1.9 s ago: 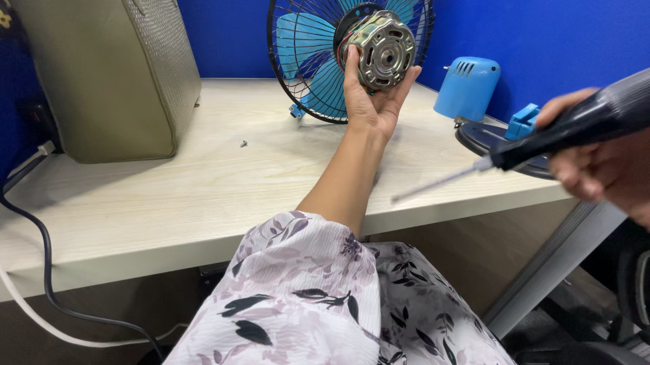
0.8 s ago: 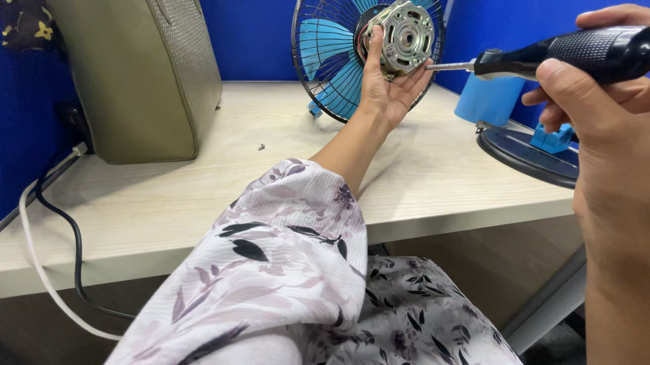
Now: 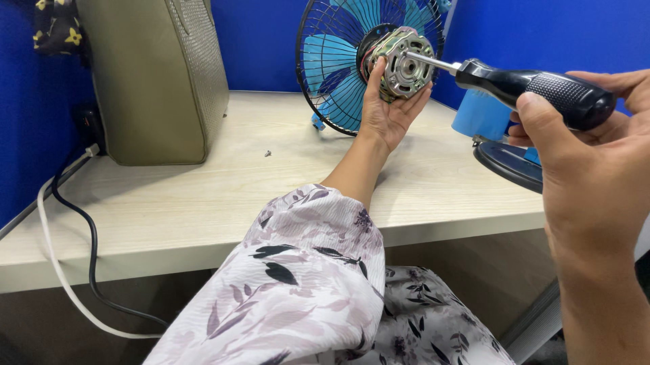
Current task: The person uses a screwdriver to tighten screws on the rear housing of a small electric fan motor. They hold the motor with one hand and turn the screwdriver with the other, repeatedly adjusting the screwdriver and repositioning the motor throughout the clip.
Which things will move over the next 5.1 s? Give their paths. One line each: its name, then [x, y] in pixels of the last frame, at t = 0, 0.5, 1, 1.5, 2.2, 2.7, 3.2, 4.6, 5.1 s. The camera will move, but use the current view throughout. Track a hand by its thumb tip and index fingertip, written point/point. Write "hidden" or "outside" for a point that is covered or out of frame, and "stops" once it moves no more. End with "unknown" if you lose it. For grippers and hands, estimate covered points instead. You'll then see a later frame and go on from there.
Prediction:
black-handled screwdriver: [508, 84] [501, 114] [503, 116] [496, 127] [515, 108] [519, 124] [490, 111] [460, 131] [461, 136]
right hand: [534, 98]/[574, 88] [542, 104]/[570, 97] [518, 117]/[561, 95] [527, 116]/[560, 109] [560, 116]/[597, 59] [568, 117]/[576, 101] [515, 119]/[538, 98] [466, 143]/[482, 119] [478, 169]/[461, 154]

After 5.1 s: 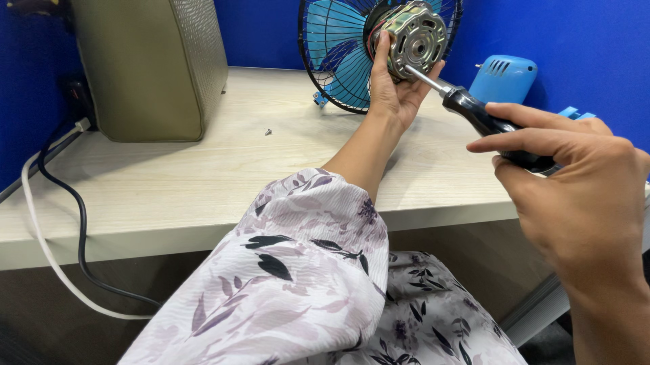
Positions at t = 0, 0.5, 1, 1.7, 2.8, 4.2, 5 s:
black-handled screwdriver: [481, 119] [457, 137] [493, 112] [483, 112] [480, 99] [493, 100] [487, 104]
right hand: [497, 156]/[480, 139] [474, 168]/[456, 146] [498, 138]/[508, 118] [492, 130]/[502, 111] [481, 129]/[490, 101] [516, 107]/[556, 116] [502, 124]/[543, 115]

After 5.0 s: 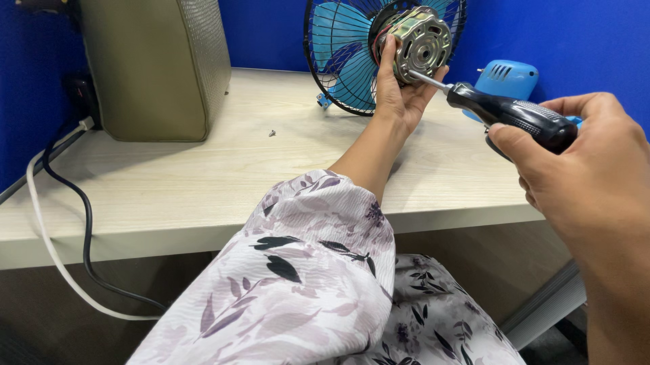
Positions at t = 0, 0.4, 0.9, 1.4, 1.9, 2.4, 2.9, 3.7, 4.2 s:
right hand: [504, 127]/[545, 118] [528, 104]/[543, 111] [507, 123]/[538, 131] [518, 127]/[580, 101] [541, 94]/[550, 94] [515, 120]/[536, 126] [563, 85]/[544, 99] [531, 99]/[544, 93] [509, 128]/[539, 111]

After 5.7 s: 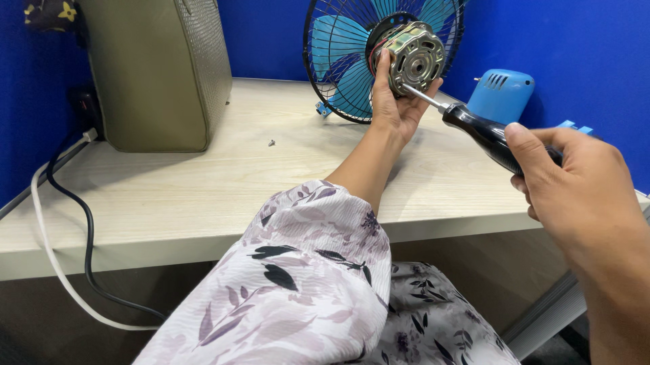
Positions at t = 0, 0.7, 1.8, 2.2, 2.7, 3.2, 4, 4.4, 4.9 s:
right hand: [506, 134]/[519, 162] [497, 148]/[510, 185] [500, 135]/[512, 167] [483, 153]/[540, 130] [483, 131]/[489, 167] [469, 155]/[517, 139] [474, 151]/[524, 139] [485, 137]/[508, 165] [482, 145]/[522, 149]

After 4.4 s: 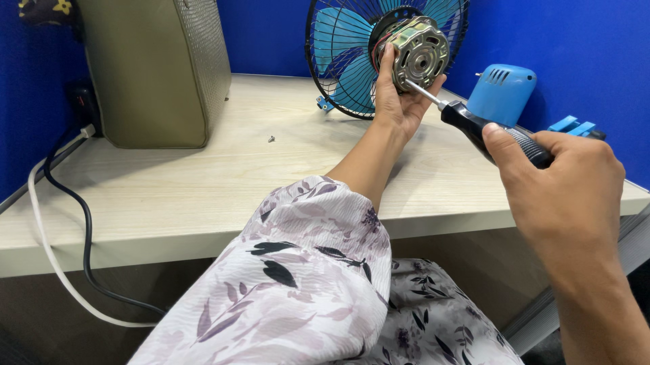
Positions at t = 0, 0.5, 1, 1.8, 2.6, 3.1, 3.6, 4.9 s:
black-handled screwdriver: [475, 127] [481, 122] [479, 125] [484, 124] [485, 125] [486, 126] [487, 129] [492, 122]
right hand: [487, 134]/[511, 163] [484, 141]/[525, 146] [484, 155]/[543, 134] [492, 151]/[541, 141] [501, 142]/[527, 161] [486, 160]/[544, 137] [521, 133]/[529, 166] [515, 133]/[530, 162]

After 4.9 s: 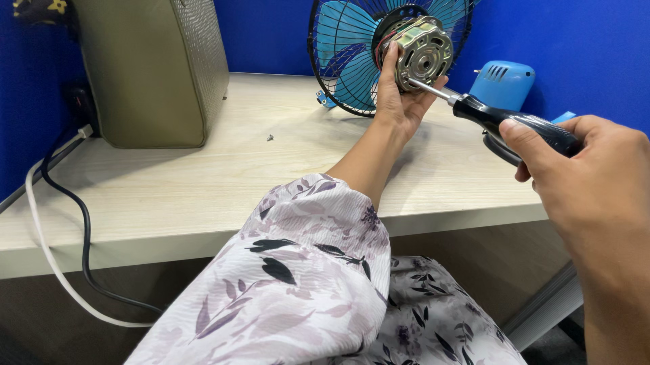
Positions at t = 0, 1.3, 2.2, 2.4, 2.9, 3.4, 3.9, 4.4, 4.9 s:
black-handled screwdriver: [493, 119] [495, 118] [489, 115] [486, 118] [481, 127] [487, 116] [477, 121] [480, 120] [472, 124]
right hand: [516, 129]/[530, 158] [520, 119]/[533, 129] [499, 126]/[525, 115] [490, 131]/[514, 126] [498, 127]/[503, 144] [491, 136]/[528, 133] [488, 132]/[512, 169] [485, 144]/[534, 132] [472, 136]/[502, 168]

